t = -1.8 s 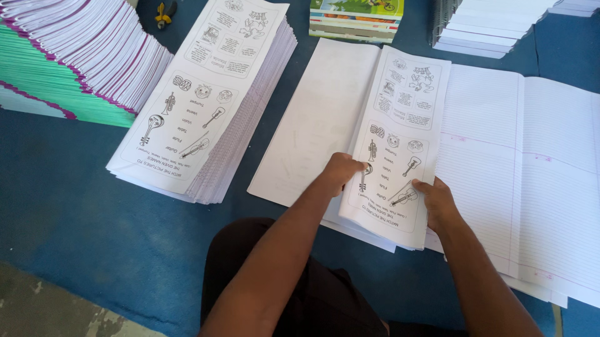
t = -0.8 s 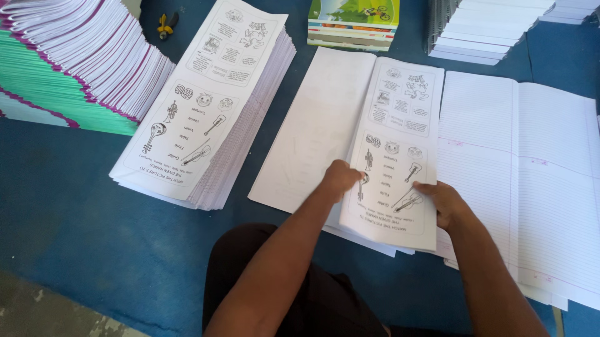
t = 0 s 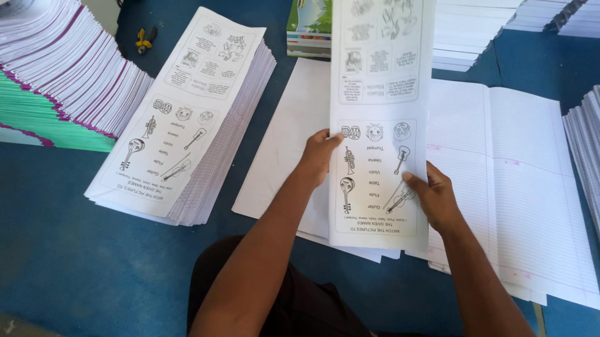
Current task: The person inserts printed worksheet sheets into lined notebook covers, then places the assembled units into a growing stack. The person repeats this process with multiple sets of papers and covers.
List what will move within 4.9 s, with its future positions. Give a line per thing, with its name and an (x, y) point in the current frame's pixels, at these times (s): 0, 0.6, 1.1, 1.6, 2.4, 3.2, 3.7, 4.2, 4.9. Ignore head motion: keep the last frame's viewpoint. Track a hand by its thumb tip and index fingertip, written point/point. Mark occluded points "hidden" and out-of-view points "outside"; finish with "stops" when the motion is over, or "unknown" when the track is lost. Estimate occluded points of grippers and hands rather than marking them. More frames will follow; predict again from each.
folded printed worksheet booklet: (382, 112) (406, 90) (420, 98) (422, 103) (429, 96) (417, 96) (354, 49) (229, 52) (177, 103)
left hand: (340, 136)/(345, 135) (355, 122)/(361, 116) (359, 127)/(365, 124) (355, 138)/(361, 136) (362, 149)/(365, 147) (355, 144)/(354, 147) (300, 94)/(302, 101) (178, 76)/(181, 79) (136, 114)/(128, 106)
right hand: (405, 175)/(402, 163) (435, 138)/(435, 123) (444, 137)/(446, 120) (441, 140)/(441, 126) (432, 153)/(434, 140) (421, 157)/(427, 144) (368, 126)/(374, 120) (246, 117)/(251, 109) (184, 151)/(198, 140)

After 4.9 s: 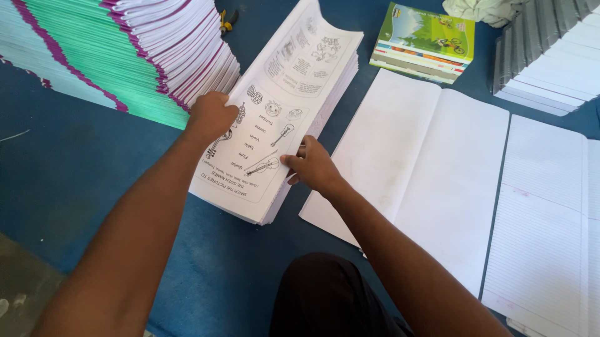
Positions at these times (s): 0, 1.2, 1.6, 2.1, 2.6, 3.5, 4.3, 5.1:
left hand: (235, 105)/(227, 96) (236, 116)/(243, 100) (240, 120)/(236, 103) (239, 114)/(229, 104) (225, 106)/(220, 94) (237, 107)/(228, 102) (234, 104)/(229, 94) (237, 108)/(226, 105)
right hand: (282, 155)/(293, 145) (283, 151)/(317, 132) (344, 156)/(362, 145) (295, 160)/(315, 137) (292, 154)/(309, 137) (297, 143)/(310, 122) stops

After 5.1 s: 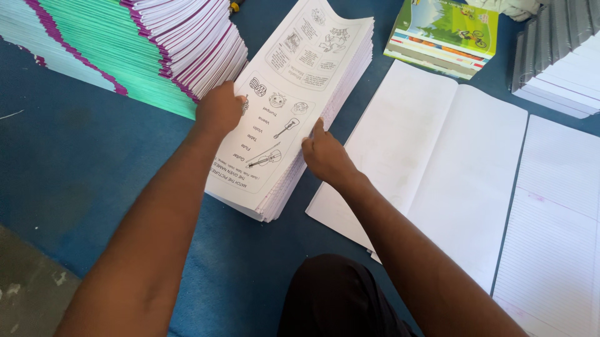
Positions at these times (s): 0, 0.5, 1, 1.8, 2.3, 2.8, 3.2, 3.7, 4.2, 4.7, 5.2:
single lined sheet with pink margins: (574, 229) (574, 229) (574, 229) (574, 229) (574, 229) (574, 229) (578, 241) stops
left hand: (244, 98)/(232, 95) (286, 110)/(285, 92) (397, 197)/(392, 189) (453, 271)/(443, 248) (455, 267)/(442, 251) (513, 270)/(506, 257) (538, 275)/(524, 274) (525, 278)/(522, 275) (525, 276)/(520, 275) (530, 276)/(523, 275) (533, 276)/(525, 276)
right hand: (307, 139)/(324, 120) (353, 157)/(370, 143) (447, 242)/(454, 231) (529, 334)/(534, 310) (538, 322)/(538, 318) (551, 311)/(564, 325) (549, 322)/(549, 323) outside outside outside outside

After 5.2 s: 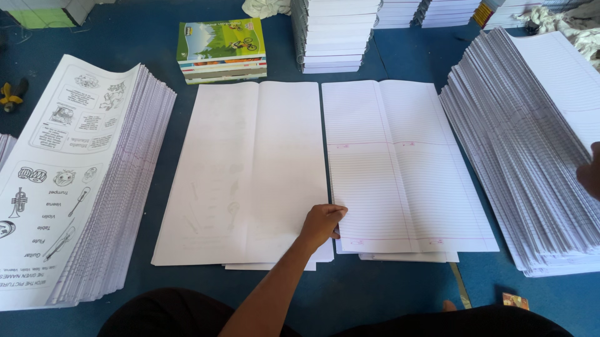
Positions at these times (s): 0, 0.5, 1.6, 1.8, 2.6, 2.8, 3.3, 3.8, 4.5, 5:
single lined sheet with pink margins: (397, 158) (394, 158) (381, 161) (373, 160) (375, 161) (374, 161) (375, 163) (374, 164) (410, 163) (412, 163)
folded bundle of lined pages: (577, 112) (572, 104) (442, 144) (429, 157) (432, 173) (431, 174) (435, 176) (440, 179) (480, 191) hidden
left hand: (345, 211)/(347, 212) (343, 211)/(346, 212) (324, 203)/(327, 192) (318, 200)/(321, 187) (322, 206)/(322, 186) (322, 206)/(323, 186) (323, 206)/(324, 185) (345, 197)/(345, 175) (445, 224)/(439, 189) (450, 234)/(450, 199)
right hand: (559, 162)/(582, 161) (553, 159)/(571, 155) (475, 133)/(487, 123) (459, 155)/(470, 145) (450, 175)/(456, 167) (449, 176)/(457, 168) (449, 177)/(457, 172) (445, 182)/(455, 178) (455, 169)/(452, 184) (446, 167)/(449, 182)

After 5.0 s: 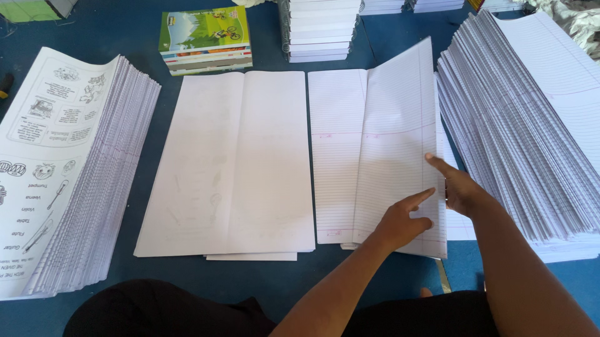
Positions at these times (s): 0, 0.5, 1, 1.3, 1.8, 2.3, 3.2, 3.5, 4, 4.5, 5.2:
single lined sheet with pink margins: (398, 154) (400, 158) (398, 158) (395, 156) (396, 157) (390, 159) (302, 151) (287, 155) (286, 165) (288, 165) (290, 166)
left hand: (432, 225)/(434, 190) (362, 205)/(350, 189) (362, 203)/(361, 202) (364, 202)/(365, 202) (361, 208)/(361, 205) (353, 210)/(349, 211) (188, 199)/(185, 201) (166, 205)/(148, 206) (167, 216)/(147, 210) (164, 211)/(149, 206) (159, 203)/(159, 203)
right hand: (431, 158)/(436, 174) (427, 177)/(431, 179) (425, 177)/(435, 185) (424, 174)/(435, 181) (420, 178)/(425, 187) (413, 178)/(419, 174) (322, 176)/(330, 170) (306, 181)/(313, 174) (307, 191)/(314, 184) stops

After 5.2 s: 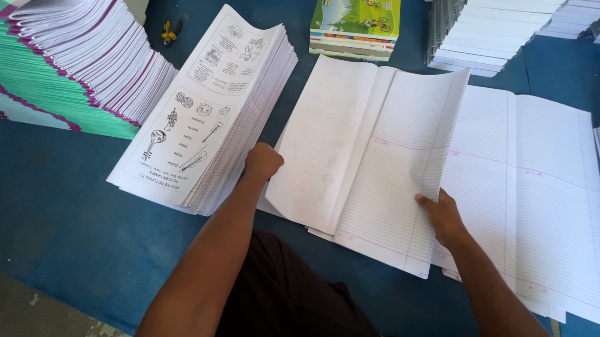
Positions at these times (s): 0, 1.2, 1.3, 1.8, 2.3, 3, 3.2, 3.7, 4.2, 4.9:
single lined sheet with pink margins: (405, 166) (390, 155) (389, 155) (409, 164) (408, 222) hidden hidden hidden hidden hidden
printed worksheet sheet with blank back: (339, 147) (344, 140) (347, 140) (380, 141) (396, 144) (393, 148) (395, 146) (397, 145) (398, 145) (398, 156)
left hand: (279, 162)/(277, 161) (324, 144)/(319, 153) (329, 144)/(325, 153) (376, 172)/(370, 175) (405, 187)/(395, 192) (347, 171)/(345, 174) (352, 171)/(349, 172) (364, 173)/(363, 177) (366, 171)/(367, 175) (363, 176)/(365, 181)
right hand: (419, 196)/(422, 191) (411, 175)/(415, 171) (410, 176)/(414, 172) (409, 180)/(413, 177) (411, 181)/(413, 179) (412, 183)/(410, 177) (413, 179)/(408, 175) (415, 177)/(411, 177) (460, 169)/(431, 183) (420, 197)/(427, 189)

